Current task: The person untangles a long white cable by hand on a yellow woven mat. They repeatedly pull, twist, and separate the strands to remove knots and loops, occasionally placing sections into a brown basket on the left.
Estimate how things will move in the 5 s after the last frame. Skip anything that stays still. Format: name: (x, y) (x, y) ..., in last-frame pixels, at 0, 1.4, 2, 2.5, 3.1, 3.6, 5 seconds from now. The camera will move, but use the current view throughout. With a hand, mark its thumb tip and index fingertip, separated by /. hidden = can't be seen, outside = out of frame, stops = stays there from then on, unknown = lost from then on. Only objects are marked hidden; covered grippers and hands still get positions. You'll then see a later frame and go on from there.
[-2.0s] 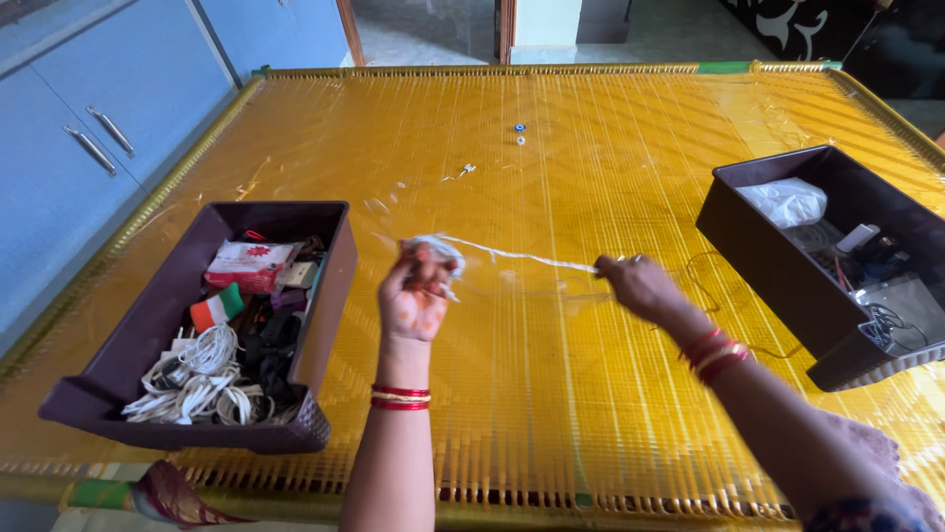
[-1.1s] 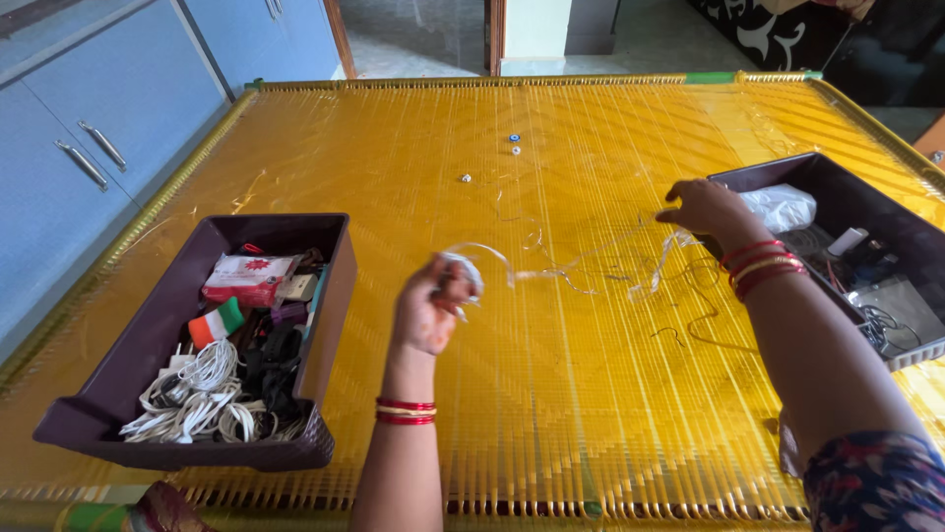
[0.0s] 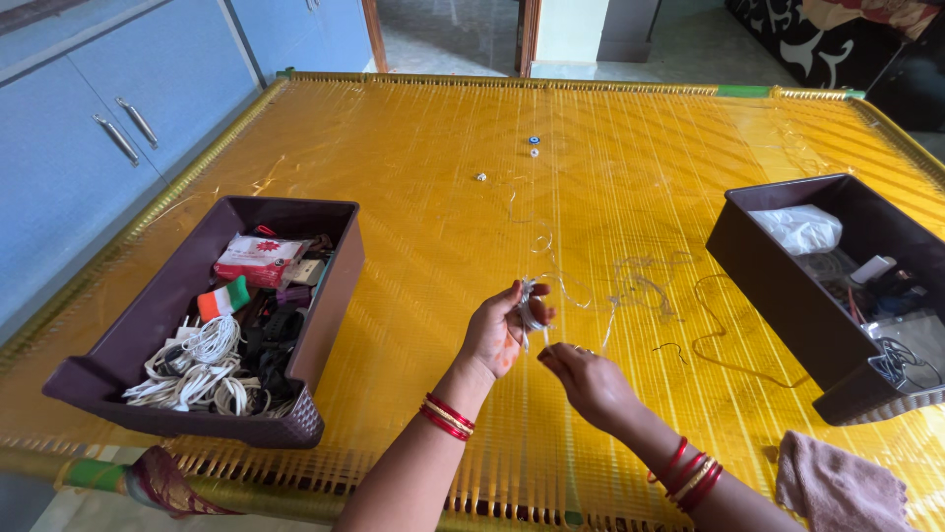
tangled white cable: (529, 306) (542, 303) (570, 322) (519, 292) (561, 342) (473, 287) (565, 332)
left hand: (513, 283)/(541, 292) (539, 296)/(559, 298) (555, 310)/(572, 341) (507, 277)/(534, 281) (559, 329)/(561, 358) (442, 264)/(449, 296) (547, 303)/(568, 335)
right hand: (547, 364)/(551, 360) (560, 358)/(564, 354) (593, 319)/(591, 317) (552, 361)/(554, 358) (609, 313)/(613, 308) (654, 222)/(637, 212) (593, 324)/(586, 322)

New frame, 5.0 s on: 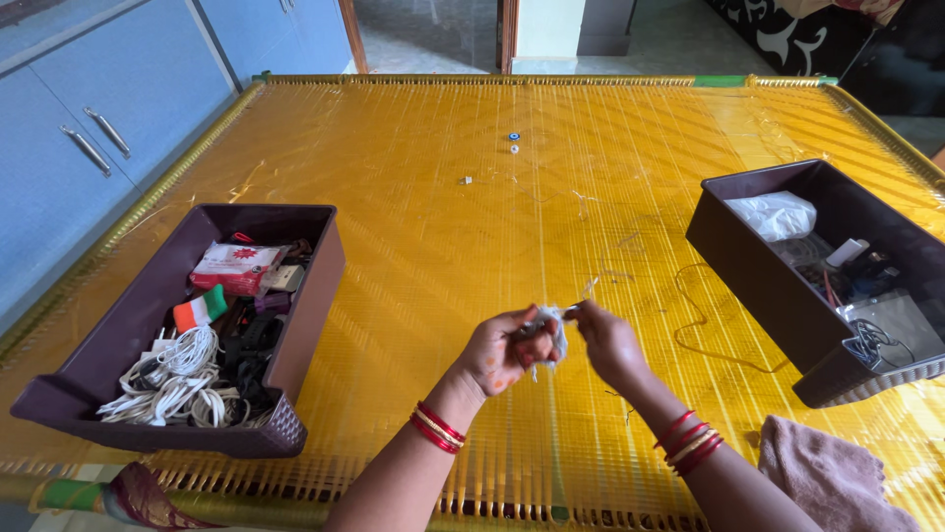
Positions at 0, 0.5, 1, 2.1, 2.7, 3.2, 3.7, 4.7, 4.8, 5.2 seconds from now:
tangled white cable: (549, 330) (518, 298) (574, 336) (538, 315) (540, 310) (534, 320) (530, 315) (528, 308) (528, 310) (496, 291)
left hand: (529, 301)/(551, 332) (511, 288)/(538, 286) (571, 333)/(579, 357) (542, 313)/(545, 330) (517, 292)/(534, 321) (515, 297)/(528, 328) (506, 291)/(525, 322) (507, 284)/(529, 318) (506, 284)/(529, 316) (455, 265)/(480, 292)
right hand: (578, 320)/(571, 319) (545, 350)/(552, 346) (586, 319)/(588, 316) (583, 322)/(590, 320) (590, 455)/(536, 438) unknown

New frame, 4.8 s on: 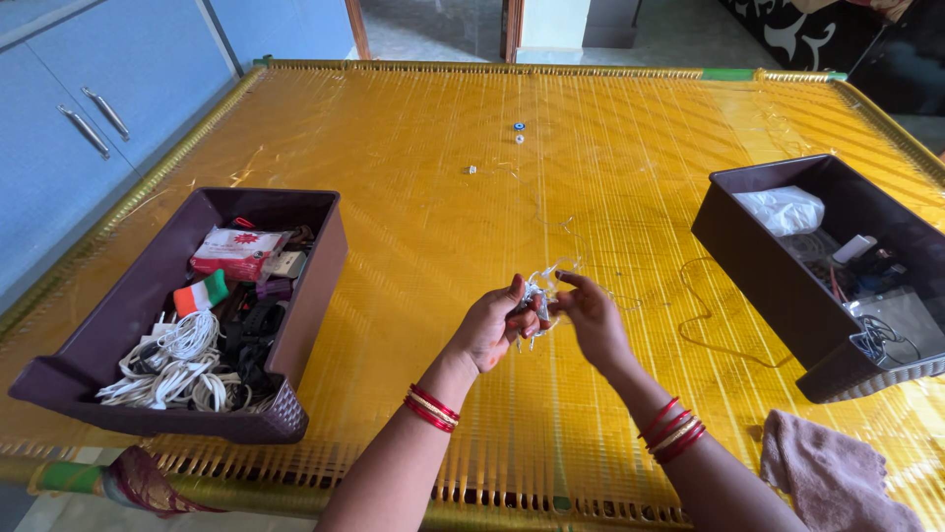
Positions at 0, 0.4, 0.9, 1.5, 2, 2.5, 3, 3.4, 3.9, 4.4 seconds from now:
tangled white cable: (534, 301) (502, 282) (452, 261) (571, 320) (446, 261) (538, 303) (548, 313) (492, 282) (552, 317) (504, 303)
left hand: (514, 275)/(536, 308) (462, 254)/(487, 283) (450, 253)/(466, 243) (560, 320)/(579, 343) (415, 250)/(440, 241) (548, 310)/(555, 314) (528, 302)/(549, 325) (467, 263)/(493, 261) (568, 326)/(562, 340) (508, 309)/(509, 324)
right hand: (561, 297)/(560, 276) (627, 279)/(613, 277) (565, 346)/(549, 346) (597, 282)/(593, 290) (539, 332)/(532, 342) (615, 289)/(612, 302) (580, 294)/(576, 295) (535, 344)/(531, 346) (578, 328)/(584, 324) (650, 287)/(647, 284)

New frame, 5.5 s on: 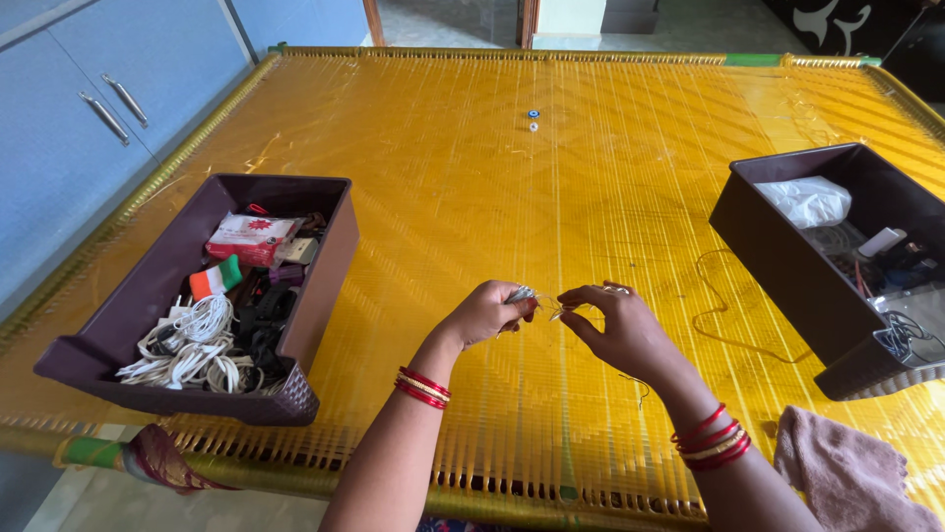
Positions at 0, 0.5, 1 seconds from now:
tangled white cable: (524, 297) (547, 312) (538, 307)
left hand: (539, 301)/(526, 321) (558, 316)/(546, 333) (552, 315)/(540, 331)
right hand: (566, 320)/(564, 301) (576, 298)/(575, 297) (680, 247)/(675, 246)

